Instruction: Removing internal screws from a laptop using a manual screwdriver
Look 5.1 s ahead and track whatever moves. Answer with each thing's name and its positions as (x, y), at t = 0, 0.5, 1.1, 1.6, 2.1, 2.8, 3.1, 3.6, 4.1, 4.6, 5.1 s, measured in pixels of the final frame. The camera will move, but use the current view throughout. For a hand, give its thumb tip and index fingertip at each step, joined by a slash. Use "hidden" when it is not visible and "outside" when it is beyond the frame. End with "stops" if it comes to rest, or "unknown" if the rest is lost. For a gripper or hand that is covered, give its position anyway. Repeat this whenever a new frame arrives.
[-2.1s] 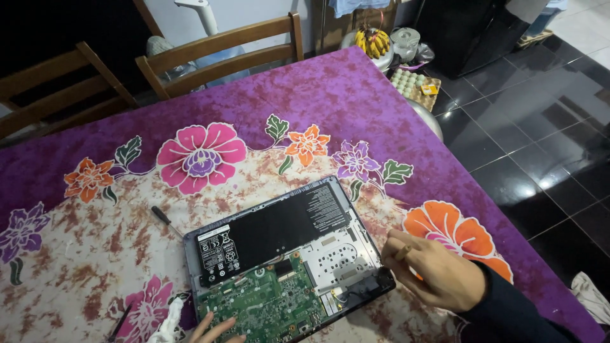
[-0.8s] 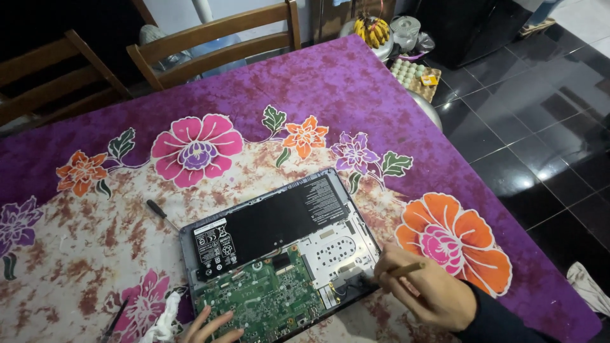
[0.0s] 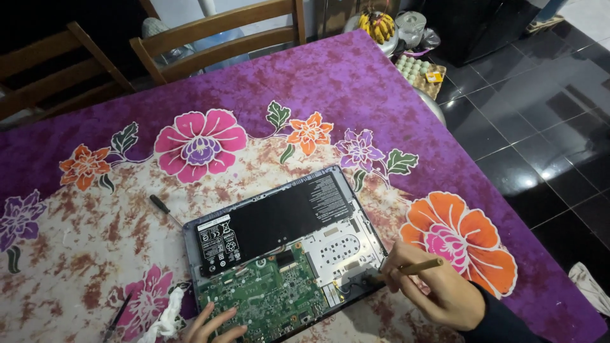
wooden-handled paintbrush: (405, 271) (405, 266) (399, 280) (384, 319) (377, 317) (389, 297) (394, 297) (388, 297) (401, 289) (416, 257) (409, 259)
right hand: (397, 272)/(388, 285) (397, 267)/(388, 281) (392, 288)/(374, 285) (383, 327)/(379, 328) (391, 342)/(381, 330) (395, 319)/(378, 310) (392, 320)/(376, 310) (388, 317)/(376, 310) (395, 295)/(384, 299) (407, 259)/(394, 261) (403, 256)/(393, 256)

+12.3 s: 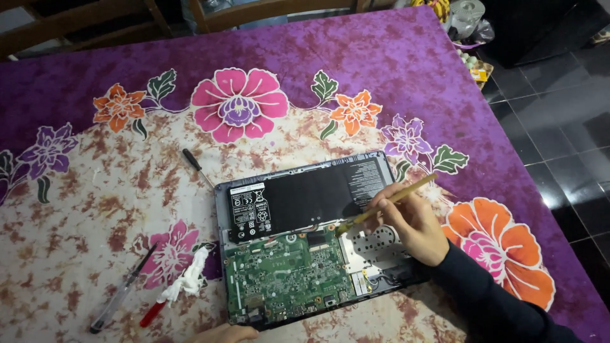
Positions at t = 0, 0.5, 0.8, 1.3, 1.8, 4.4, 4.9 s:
wooden-handled paintbrush: (386, 202) (385, 199) (385, 198) (385, 201) (384, 199) (403, 222) (402, 231)
right hand: (380, 201)/(367, 203) (383, 195)/(375, 200) (383, 196)/(374, 199) (381, 198)/(374, 202) (382, 198)/(374, 201) (403, 223)/(392, 227) (398, 227)/(391, 234)

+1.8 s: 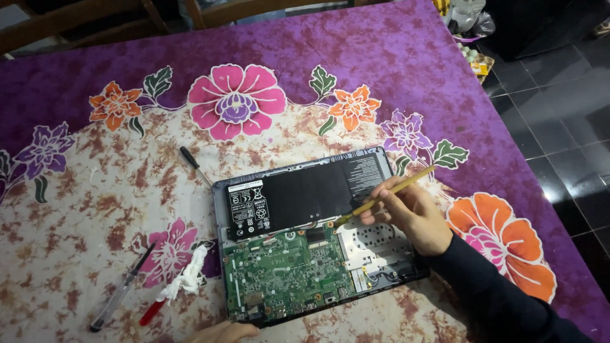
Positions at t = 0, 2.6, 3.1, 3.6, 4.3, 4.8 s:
wooden-handled paintbrush: (384, 195) (403, 218) (402, 227) (402, 230) (424, 242) (414, 240)
right hand: (382, 194)/(373, 197) (403, 219)/(392, 223) (398, 223)/(391, 230) (400, 226)/(392, 233) (412, 248)/(400, 252) (397, 239)/(387, 243)

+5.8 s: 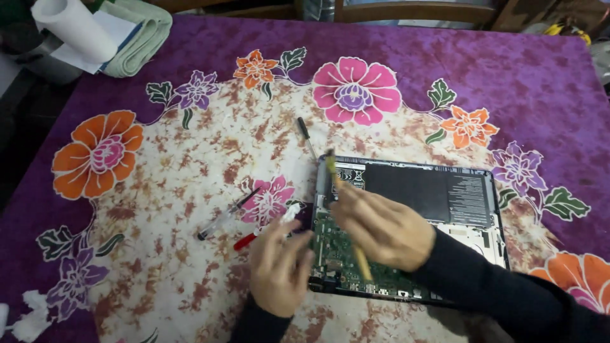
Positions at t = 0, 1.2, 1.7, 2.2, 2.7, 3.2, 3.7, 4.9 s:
wooden-handled paintbrush: (347, 215) (288, 194) stops
red-handled screwdriver: (252, 237) (234, 245) (308, 276) (440, 235) (469, 240) (512, 281) (478, 266) (460, 256)
left hand: (311, 251)/(308, 235) (229, 259)/(229, 251) (323, 277)/(309, 252) (333, 235)/(336, 232) (354, 263)/(353, 259) (412, 307)/(414, 297) (414, 303)/(417, 292) (444, 267)/(449, 227)
right hand: (341, 222)/(334, 211) (289, 202)/(281, 202) (324, 284)/(325, 265) (438, 238)/(428, 242) (460, 244)/(454, 251) (506, 284)/(502, 287) (466, 268)/(467, 265) (457, 261)/(445, 251)

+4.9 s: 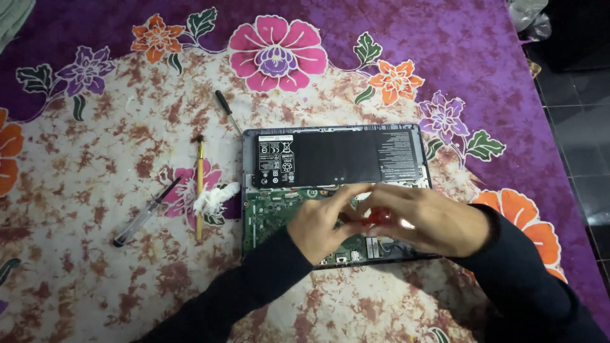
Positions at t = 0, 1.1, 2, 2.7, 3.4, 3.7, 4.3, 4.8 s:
left hand: (369, 230)/(367, 190) (372, 234)/(374, 227) (373, 230)/(376, 215) (373, 231)/(372, 217) (372, 227)/(373, 217) (372, 227)/(375, 217) stops
right hand: (372, 226)/(361, 217) (380, 242)/(372, 232) (394, 231)/(367, 215) (380, 232)/(363, 209) (389, 232)/(368, 225) (397, 233)/(362, 221) (394, 233)/(364, 212) (395, 234)/(375, 230)

